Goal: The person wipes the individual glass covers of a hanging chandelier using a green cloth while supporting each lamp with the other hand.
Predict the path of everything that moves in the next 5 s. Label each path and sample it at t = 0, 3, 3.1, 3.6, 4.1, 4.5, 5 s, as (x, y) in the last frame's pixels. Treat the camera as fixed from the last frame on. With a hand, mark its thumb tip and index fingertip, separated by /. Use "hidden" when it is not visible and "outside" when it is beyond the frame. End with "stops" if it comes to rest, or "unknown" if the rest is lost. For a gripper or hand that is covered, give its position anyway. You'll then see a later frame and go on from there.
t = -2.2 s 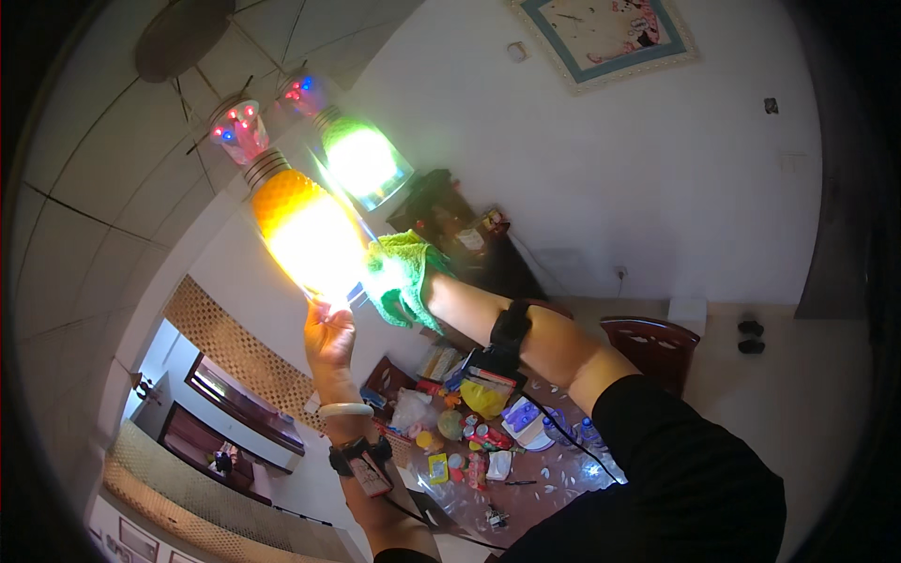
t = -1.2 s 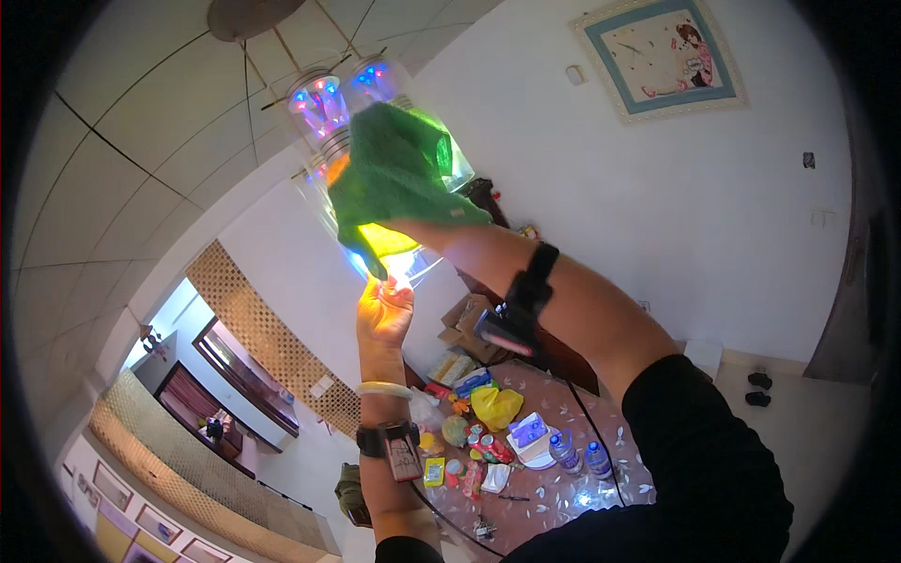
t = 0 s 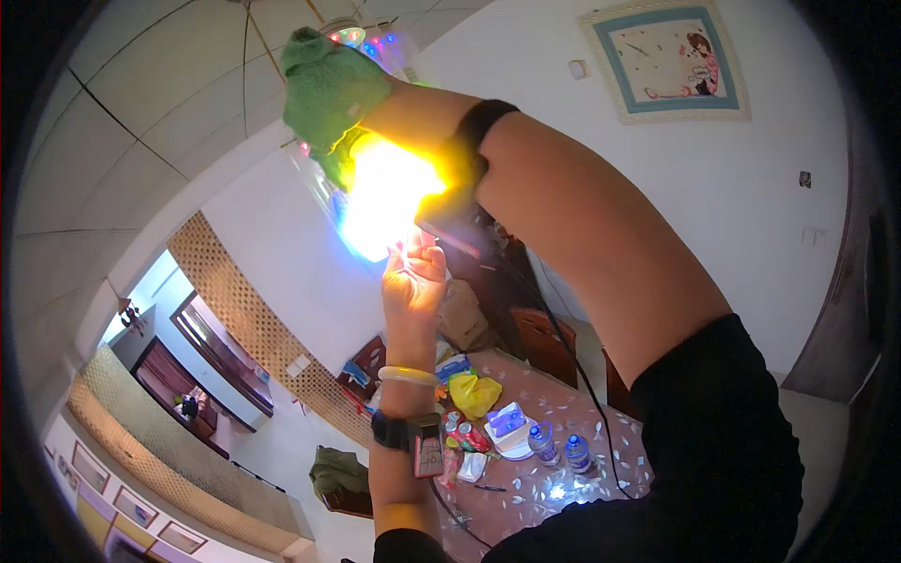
green cloth: (329, 96) (527, 162) (534, 163) (536, 170) (536, 188) (497, 163) (433, 51)
left hand: (386, 243)/(397, 232) (473, 241)/(482, 238) (494, 222)/(506, 222) (438, 156)/(477, 168) (433, 164)/(440, 159) (429, 166)/(444, 151) (423, 154)/(438, 146)
right hand: (306, 92)/(315, 100) (501, 157)/(507, 146) (505, 152)/(513, 145) (500, 171)/(510, 167) (508, 159)/(508, 162) (463, 159)/(456, 140) (389, 59)/(391, 52)

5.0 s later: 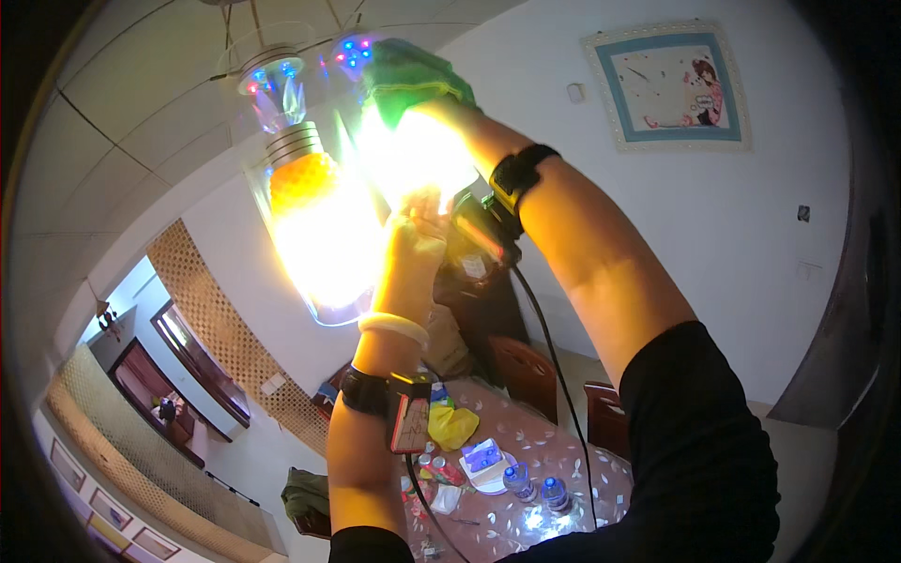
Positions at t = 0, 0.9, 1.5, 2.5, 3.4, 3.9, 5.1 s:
green cloth: (412, 77) (456, 191) (360, 58) (452, 179) (470, 168) (474, 194) (472, 232)
left hand: (394, 192)/(411, 184) (389, 203)/(402, 199) (407, 169)/(423, 162) (385, 209)/(417, 191) (380, 210)/(406, 200) stops
right hand: (365, 85)/(369, 77) (430, 218)/(430, 201) (339, 71)/(345, 65) (420, 172)/(414, 149) (447, 144)/(446, 146) (463, 164)/(447, 160) (462, 195)/(443, 202)

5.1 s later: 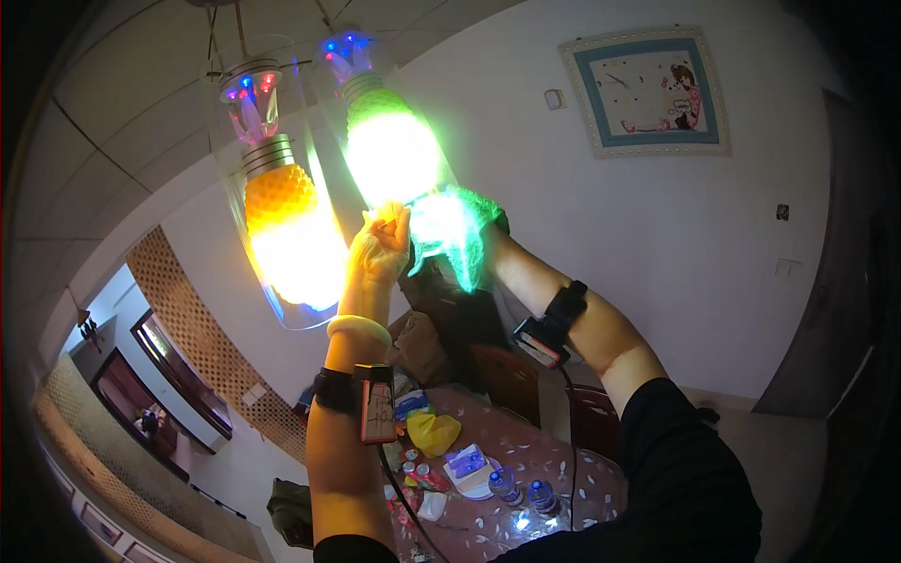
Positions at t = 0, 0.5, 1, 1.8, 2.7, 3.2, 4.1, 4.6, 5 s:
green cloth: (455, 232) (486, 213) (378, 93) (360, 167) (438, 170) (365, 62) (465, 199) (441, 217) (389, 117)
left hand: (358, 214)/(383, 204) (366, 207)/(393, 194) (361, 208)/(391, 198) (374, 206)/(397, 197) (380, 197)/(401, 186) (373, 207)/(398, 197) (336, 223)/(377, 209) (367, 201)/(388, 193) (355, 205)/(369, 214)
right hand: (444, 193)/(424, 200) (502, 181)/(479, 175) (351, 94)/(358, 77) (338, 172)/(330, 144) (412, 167)/(413, 123) (344, 44)/(348, 43) (455, 175)/(441, 178) (425, 201)/(422, 188) (358, 99)/(370, 90)

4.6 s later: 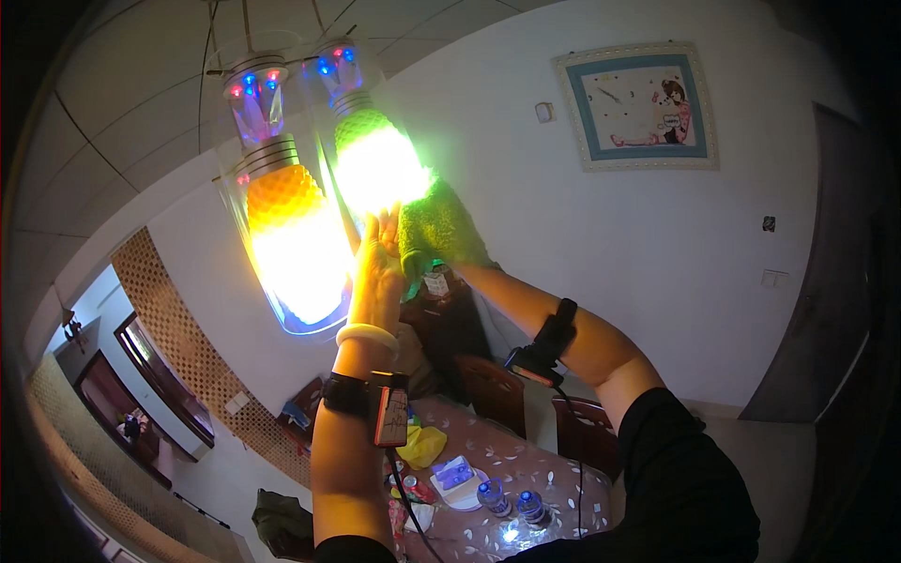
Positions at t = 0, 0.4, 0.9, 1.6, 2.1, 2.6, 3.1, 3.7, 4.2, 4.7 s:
green cloth: (439, 229) (391, 127) (397, 73) (434, 232) (408, 109) (434, 216) (444, 148) (441, 213) (451, 242) (453, 233)
left hand: (365, 211)/(386, 204) (354, 214)/(367, 223) (366, 211)/(385, 207) (343, 217)/(358, 223) (354, 211)/(372, 218) (350, 209)/(369, 221) (359, 210)/(380, 210) (342, 217)/(356, 216) (357, 210)/(372, 212) (358, 206)/(378, 208)
right hand: (424, 212)/(421, 200) (361, 108)/(373, 100) (374, 62)/(372, 60) (422, 199)/(403, 195) (385, 109)/(379, 96) (424, 179)/(415, 186) (409, 125)/(408, 128) (399, 200)/(412, 189) (429, 225)/(416, 221) (430, 211)/(412, 206)

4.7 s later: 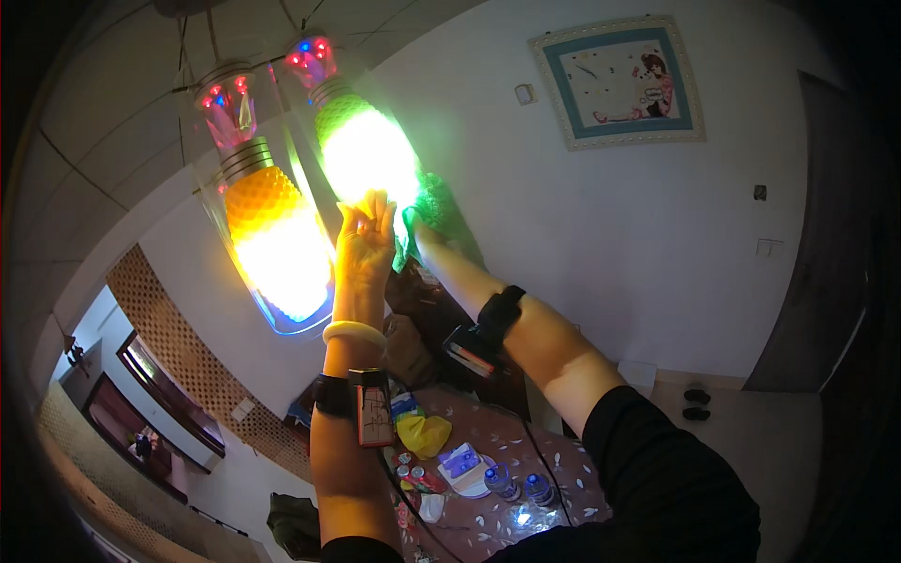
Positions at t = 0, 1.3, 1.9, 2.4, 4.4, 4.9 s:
green cloth: (435, 221) (454, 219) (430, 225) (443, 213) (460, 201) (461, 203)
left hand: (338, 202)/(358, 203) (345, 205)/(357, 203) (323, 211)/(338, 199) (335, 206)/(346, 202) (341, 193)/(368, 188) (335, 202)/(379, 198)
right hand: (410, 201)/(393, 198) (448, 227)/(427, 210) (405, 248)/(404, 216) (398, 200)/(410, 186) (408, 183)/(409, 183) (414, 175)/(415, 172)

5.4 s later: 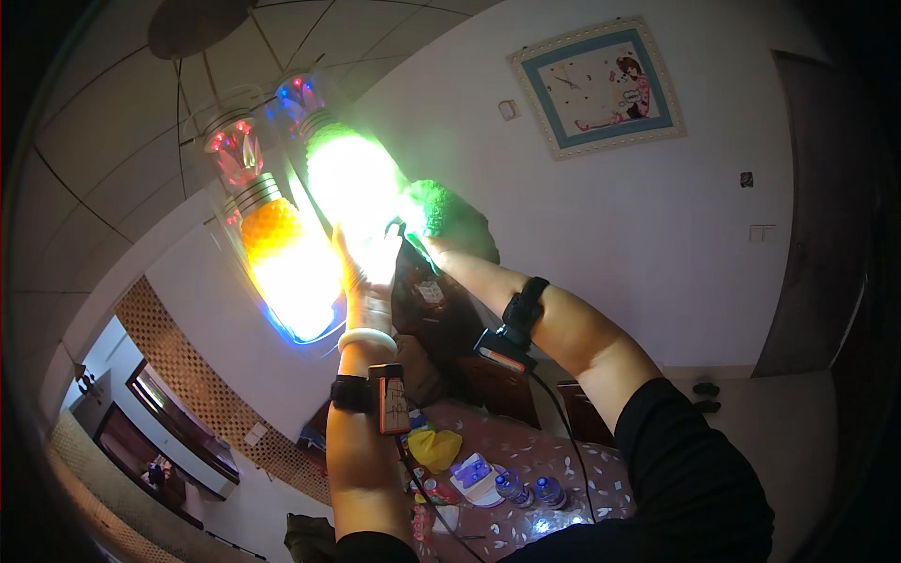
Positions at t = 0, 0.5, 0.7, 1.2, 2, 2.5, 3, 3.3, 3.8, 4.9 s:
green cloth: (443, 221) (435, 235) (439, 245) (375, 153) (400, 255) (393, 235) (378, 266) (397, 260) (382, 246) (424, 238)
left hand: (338, 223)/(353, 214) (328, 225)/(345, 211) (325, 232)/(340, 216) (326, 232)/(349, 210) (308, 242)/(326, 223) (318, 239)/(334, 232) (330, 249)/(352, 239) (322, 246)/(347, 230) (321, 243)/(340, 226) (334, 252)/(352, 241)
right hand: (409, 202)/(411, 202) (383, 229)/(376, 225) (392, 243)/(384, 226) (351, 128)/(343, 133) (438, 211)/(407, 219) (353, 233)/(373, 227) (346, 265)/(341, 253) (389, 231)/(368, 225) (353, 261)/(355, 241) (399, 218)/(388, 218)

